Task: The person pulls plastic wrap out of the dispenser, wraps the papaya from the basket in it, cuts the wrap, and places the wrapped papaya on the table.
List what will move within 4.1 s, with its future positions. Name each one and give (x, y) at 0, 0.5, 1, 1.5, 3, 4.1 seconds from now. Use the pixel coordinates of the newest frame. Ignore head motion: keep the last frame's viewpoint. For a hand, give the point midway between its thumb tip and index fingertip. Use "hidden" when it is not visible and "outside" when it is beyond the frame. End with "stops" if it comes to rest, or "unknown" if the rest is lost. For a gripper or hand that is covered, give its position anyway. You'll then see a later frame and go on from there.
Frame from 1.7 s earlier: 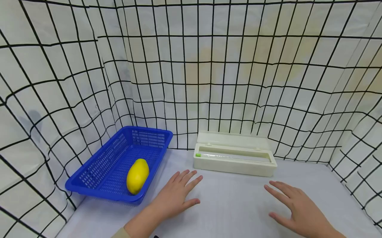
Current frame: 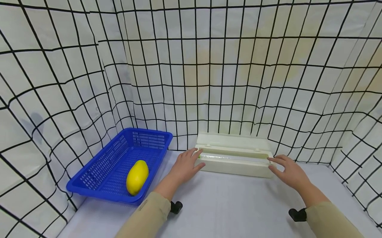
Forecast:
left hand: (196, 156) (197, 156) (197, 156) (197, 155) (197, 147) (198, 143)
right hand: (260, 162) (256, 162) (257, 164) (257, 162) (260, 154) (265, 147)

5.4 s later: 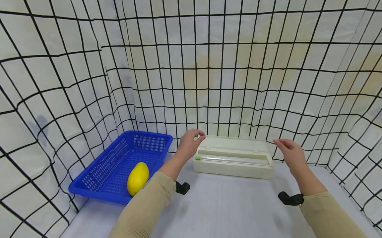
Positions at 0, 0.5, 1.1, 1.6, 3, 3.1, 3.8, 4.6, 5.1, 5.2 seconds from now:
clear plastic wrap sheet: (238, 149) (238, 147) (238, 145) (239, 143) (241, 139) (242, 139) (246, 153) (242, 187) (239, 196) (238, 197)
left hand: (198, 136) (198, 132) (198, 128) (198, 123) (199, 116) (199, 118) (199, 148) (194, 203) (191, 221) (190, 224)
right hand: (267, 140) (270, 136) (271, 132) (273, 127) (282, 120) (283, 121) (294, 149) (288, 203) (280, 228) (277, 232)

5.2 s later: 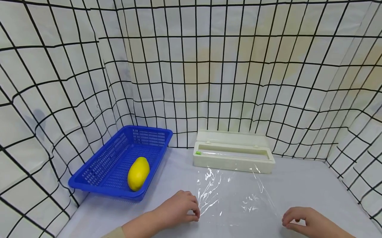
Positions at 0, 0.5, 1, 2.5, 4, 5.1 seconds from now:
yellow papaya: (138, 174) (138, 174) (138, 174) (138, 174) (140, 174) (140, 154)
left hand: (191, 218) (190, 222) (191, 221) (165, 160) (139, 165) (139, 149)
right hand: (277, 225) (271, 235) (267, 233) (261, 169) (263, 159) (263, 160)

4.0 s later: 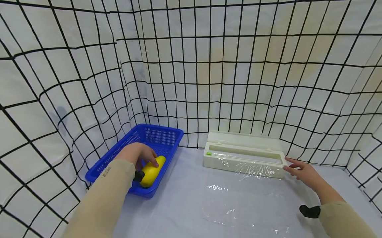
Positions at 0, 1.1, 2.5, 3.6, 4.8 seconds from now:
yellow papaya: (153, 171) (153, 152) (234, 169) (248, 183) (245, 182)
left hand: (150, 163) (151, 147) (225, 167) (241, 180) (224, 184)
right hand: (276, 163) (276, 164) (275, 163) (275, 162) (273, 184)

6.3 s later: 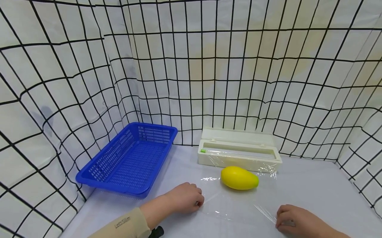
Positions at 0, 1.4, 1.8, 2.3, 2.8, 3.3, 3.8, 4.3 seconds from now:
clear plastic wrap sheet: (239, 193) (239, 180) (239, 176) stops
left hand: (191, 206) (194, 170) (196, 166) (197, 166) (198, 171) (201, 164) (225, 180) (225, 175)
right hand: (269, 229) (268, 176) (266, 169) (264, 170) (259, 177) (266, 171) (267, 162) (237, 176)

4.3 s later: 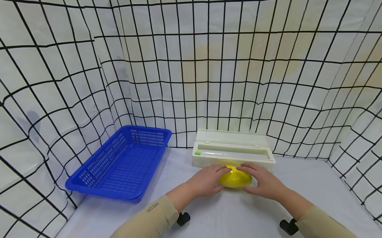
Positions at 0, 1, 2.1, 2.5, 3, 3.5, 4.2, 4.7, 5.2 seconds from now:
yellow papaya: (235, 177) (233, 176) (236, 174) (236, 170) (234, 165) (235, 162) (235, 159) (236, 156) (237, 147)
clear plastic wrap sheet: (235, 175) (234, 174) (236, 172) (236, 169) (234, 164) (235, 161) (235, 159) (236, 156) (237, 148)
left hand: (219, 177) (219, 177) (221, 172) (222, 169) (220, 162) (222, 161) (221, 158) (221, 154) (221, 146)
right hand: (232, 178) (229, 176) (232, 168) (230, 168) (227, 166) (227, 161) (231, 161) (232, 156) (233, 148)

